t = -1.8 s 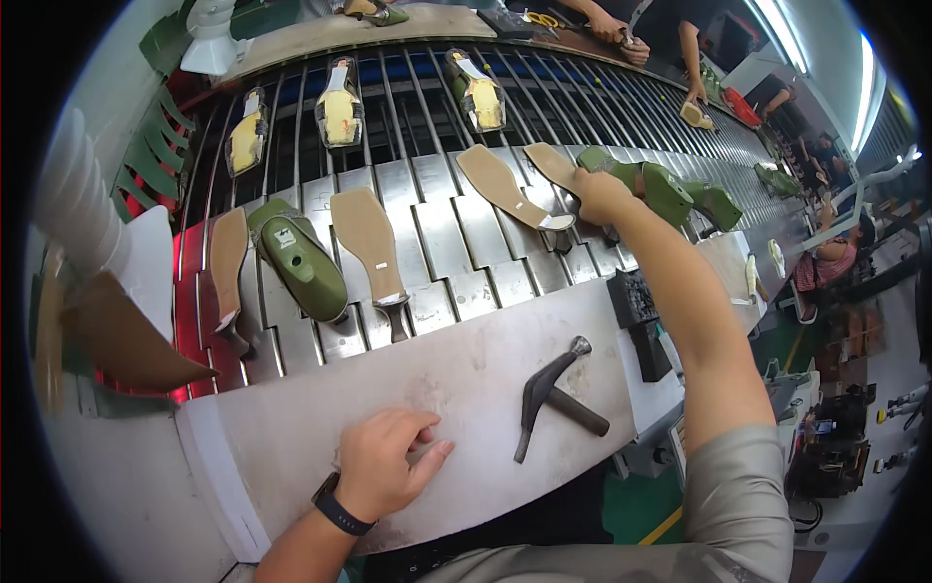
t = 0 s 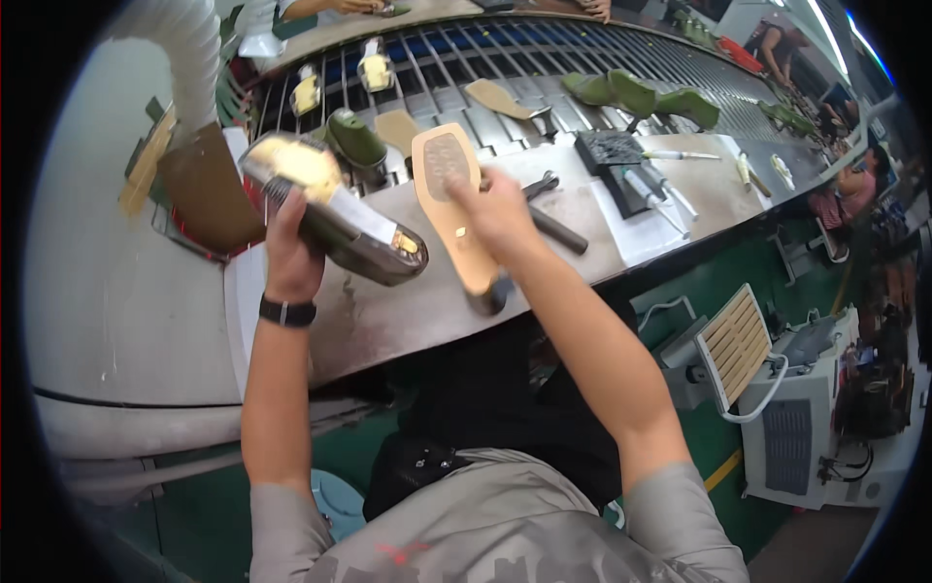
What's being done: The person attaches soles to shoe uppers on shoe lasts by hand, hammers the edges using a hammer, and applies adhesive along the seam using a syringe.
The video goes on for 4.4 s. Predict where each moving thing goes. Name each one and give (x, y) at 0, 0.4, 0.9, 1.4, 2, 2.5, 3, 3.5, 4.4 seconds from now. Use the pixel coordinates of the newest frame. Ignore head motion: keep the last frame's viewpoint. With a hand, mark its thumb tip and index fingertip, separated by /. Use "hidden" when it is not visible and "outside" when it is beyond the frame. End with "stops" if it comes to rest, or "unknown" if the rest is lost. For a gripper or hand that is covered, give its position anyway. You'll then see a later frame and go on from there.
tan sole with silver heel: (460, 219) (425, 216) (426, 224) (472, 276) (515, 297) (424, 296) (406, 300) (407, 316) (437, 244)
silver shoe upper on green last: (335, 208) (372, 220) (396, 227) (387, 237) (415, 243) (439, 258) (452, 309) (457, 320) (479, 279)
left hand: (294, 187)/(321, 163) (284, 183)/(346, 163) (271, 190)/(350, 162) (280, 198)/(344, 168) (315, 234)/(362, 171) (348, 202)/(380, 143) (362, 336)/(413, 190) (361, 275)/(406, 195) (318, 136)/(415, 116)
right hand: (454, 173)/(460, 176) (439, 225)/(438, 254) (438, 252)/(448, 245) (500, 349)/(498, 321) (497, 331)/(486, 331) (421, 328)/(403, 337) (423, 339)/(411, 355) (421, 345)/(416, 370) (464, 224)/(433, 244)

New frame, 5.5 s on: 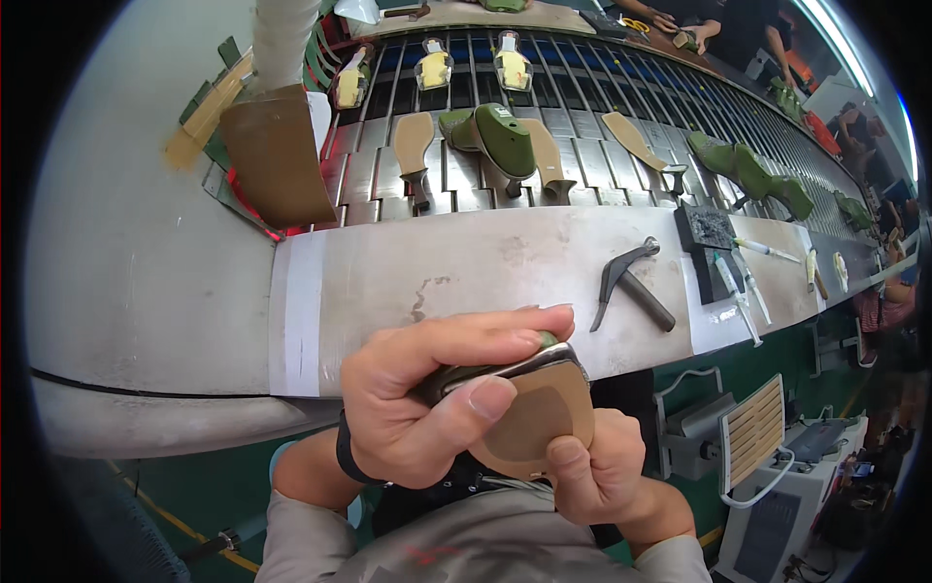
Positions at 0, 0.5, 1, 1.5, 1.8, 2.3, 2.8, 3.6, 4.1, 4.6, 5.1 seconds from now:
tan sole with silver heel: (536, 427) (474, 414) (497, 362) (498, 364) (497, 353) (539, 364) (514, 379) (499, 345) (503, 331) (542, 324) (542, 333)
silver shoe upper on green last: (502, 382) (494, 369) (518, 302) (522, 303) (524, 292) (520, 317) (491, 327) (480, 328) (478, 318) (500, 327) (500, 330)
left hand: (492, 389)/(529, 330) (453, 336)/(454, 300) (428, 357)/(430, 322) (469, 360)/(480, 332) (478, 353)/(478, 331) (584, 289)/(591, 246) (504, 279)/(511, 254) (479, 227)/(523, 264) (479, 199)/(505, 211) (536, 195)/(545, 215) (543, 204)/(550, 219)
right hand: (544, 439)/(538, 444) (493, 441)/(514, 435) (515, 369)/(523, 357) (520, 365)/(528, 350) (517, 358)/(529, 344) (617, 336)/(617, 313) (499, 332)/(507, 295) (515, 324)/(505, 288) (525, 256)/(539, 248) (521, 248)/(565, 255) (513, 273)/(530, 264)

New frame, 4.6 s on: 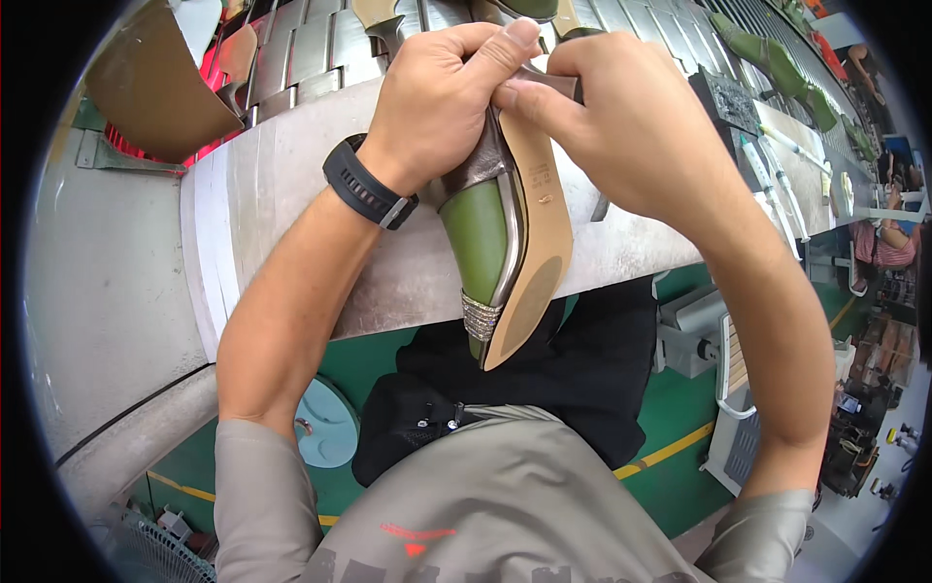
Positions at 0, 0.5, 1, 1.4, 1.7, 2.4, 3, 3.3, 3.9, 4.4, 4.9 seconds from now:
tan sole with silver heel: (542, 204) (543, 217) (537, 221) (531, 211) (449, 170) (439, 232) (441, 255) (445, 270) (541, 194) (532, 200) (540, 186)
silver shoe upper on green last: (481, 211) (481, 215) (475, 217) (472, 209) (424, 160) (419, 187) (429, 200) (437, 193) (495, 194) (494, 185) (503, 175)
black cobbler's hammer: (653, 137) (653, 137) (653, 137) (653, 137) (653, 137) (653, 137) (653, 137) (653, 137) (617, 147) (670, 186) (681, 134)
left hand: (524, 20)/(535, 55) (536, 31)/(544, 58) (528, 27)/(534, 65) (517, 14)/(526, 57) (380, 201)/(323, 114) (440, 266)/(407, 179) (458, 289)/(410, 187) (464, 290)/(405, 180) (543, 238)/(532, 73) (514, 144)/(509, 98) (524, 180)/(516, 104)
right hand: (505, 93)/(570, 105) (494, 131)/(517, 120) (511, 173)/(557, 189) (486, 124)/(524, 133) (478, 176)/(504, 102) (466, 227)/(445, 152) (477, 229)/(453, 164) (478, 235)/(459, 158) (633, 170)/(625, 120) (668, 180)/(625, 152) (635, 147)/(615, 126)

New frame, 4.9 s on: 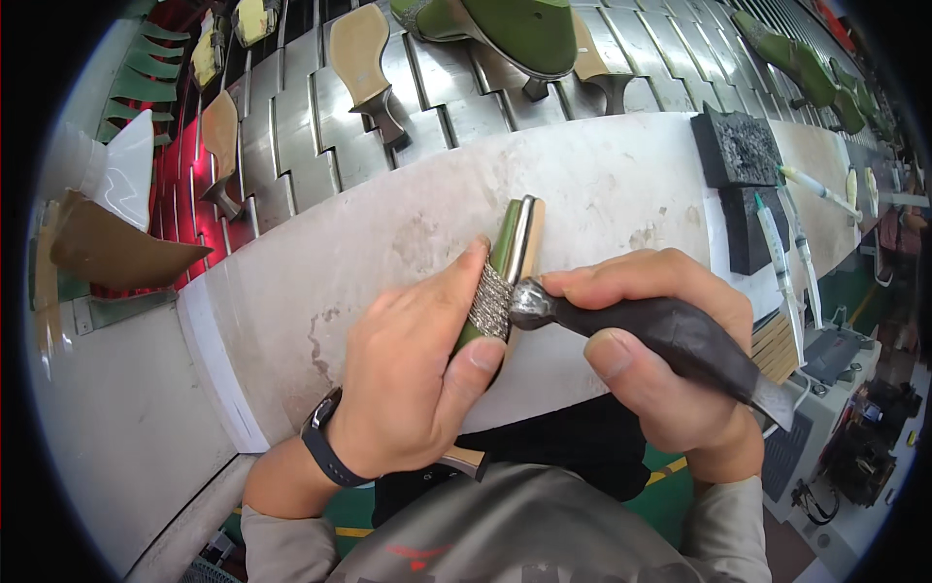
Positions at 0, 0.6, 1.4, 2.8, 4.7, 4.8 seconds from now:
tan sole with silver heel: (502, 350) (493, 372) (469, 392) (498, 348) (440, 416) (437, 418)
silver shoe upper on green last: (463, 343) (457, 362) (434, 377) (449, 361) (380, 409) (378, 410)
black cobbler's hammer: (655, 332) (619, 362) (509, 519) (662, 215) (530, 543) (527, 550)
left hand: (487, 342)/(475, 241) (471, 319)/(468, 255) (415, 306)/(437, 264) (492, 361)/(472, 241) (463, 461)/(417, 470) (465, 464)/(416, 473)
right hand: (594, 348)/(584, 289) (571, 371)/(575, 299) (480, 468)/(485, 441) (591, 155)/(578, 157) (531, 520)/(525, 482) (534, 531)/(528, 490)

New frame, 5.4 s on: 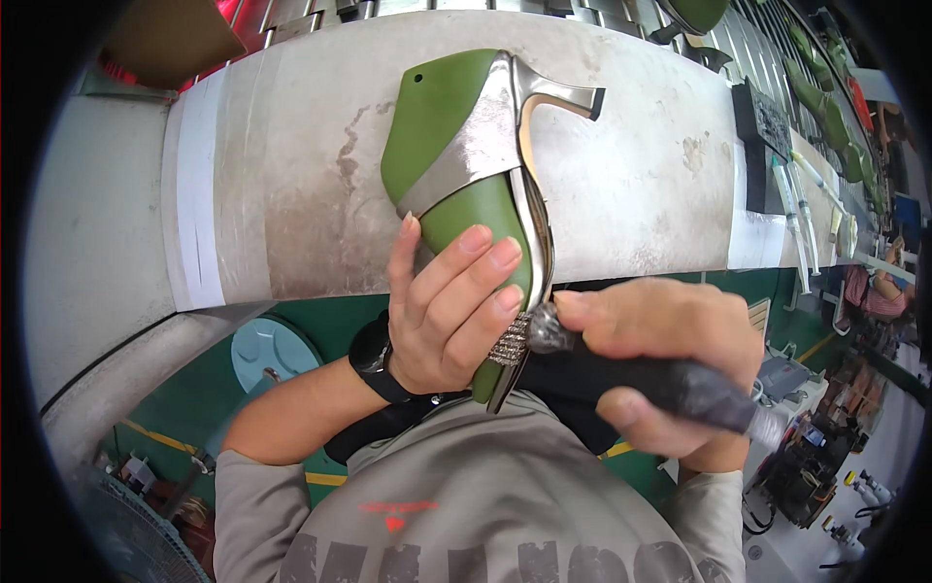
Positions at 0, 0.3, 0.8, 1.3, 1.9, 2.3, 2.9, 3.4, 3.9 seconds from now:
tan sole with silver heel: (542, 211) (548, 223) (544, 223) (536, 217) (544, 206) (537, 211) (538, 207) (549, 233) (538, 218)
black cobbler's hammer: (655, 382) (614, 460) (647, 343) (663, 262) (686, 230) (682, 216) (670, 199) (656, 371) (683, 288)
left hand: (510, 302)/(516, 289) (512, 300)/(518, 279) (479, 287)/(496, 245) (479, 274)/(489, 222) (490, 280)/(503, 236) (490, 283)/(501, 241) (480, 255)/(498, 215) (503, 235)/(547, 206) (516, 244)/(538, 222)
right hand: (596, 390)/(607, 329) (541, 448)/(553, 409) (657, 331)/(633, 297) (622, 236)/(604, 212) (596, 192)/(584, 162) (596, 180)/(585, 155) (585, 159)/(585, 150) (620, 358)/(633, 300) (620, 264)/(609, 233)

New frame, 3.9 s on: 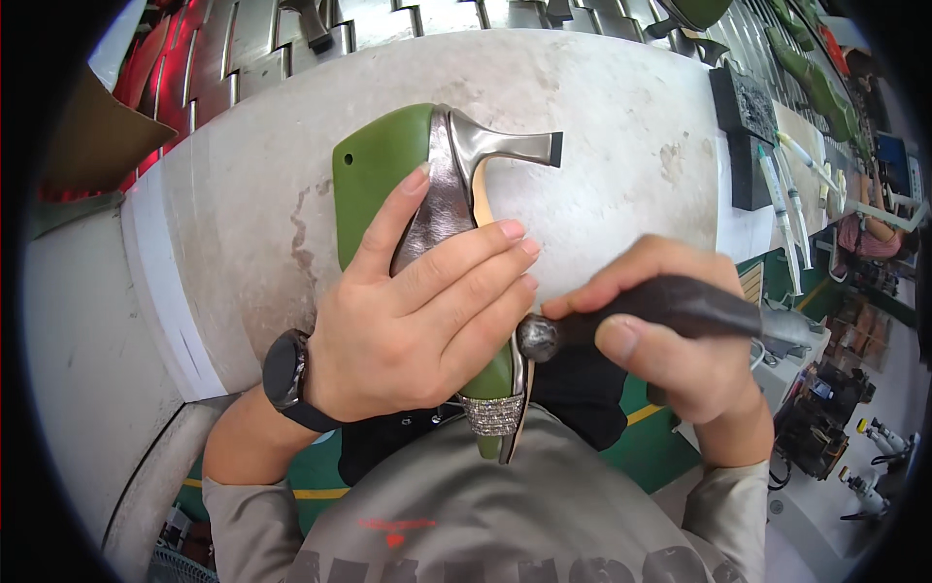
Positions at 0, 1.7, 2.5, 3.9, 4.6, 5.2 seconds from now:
tan sole with silver heel: (510, 277) (484, 265) (483, 270) (464, 285) (455, 272) (442, 279)
silver shoe upper on green last: (437, 255) (421, 270) (418, 280) (395, 280) (394, 288) (385, 291)
black cobbler's hammer: (667, 309) (618, 219) (598, 217) (630, 206) stops
clear syringe with green tip: (778, 207) (778, 207) (778, 207) (778, 207) (477, 407) (462, 396)
left hand: (492, 307)/(510, 281) (425, 272)/(426, 149) (424, 291)/(413, 148) (378, 104)/(373, 70) (362, 111)/(384, 105) (359, 114)/(379, 105)
right hand: (595, 332)/(583, 293) (605, 133)/(568, 163) (577, 138)/(534, 166) (769, 229)/(759, 198) (500, 580)/(482, 402) outside/(481, 382)

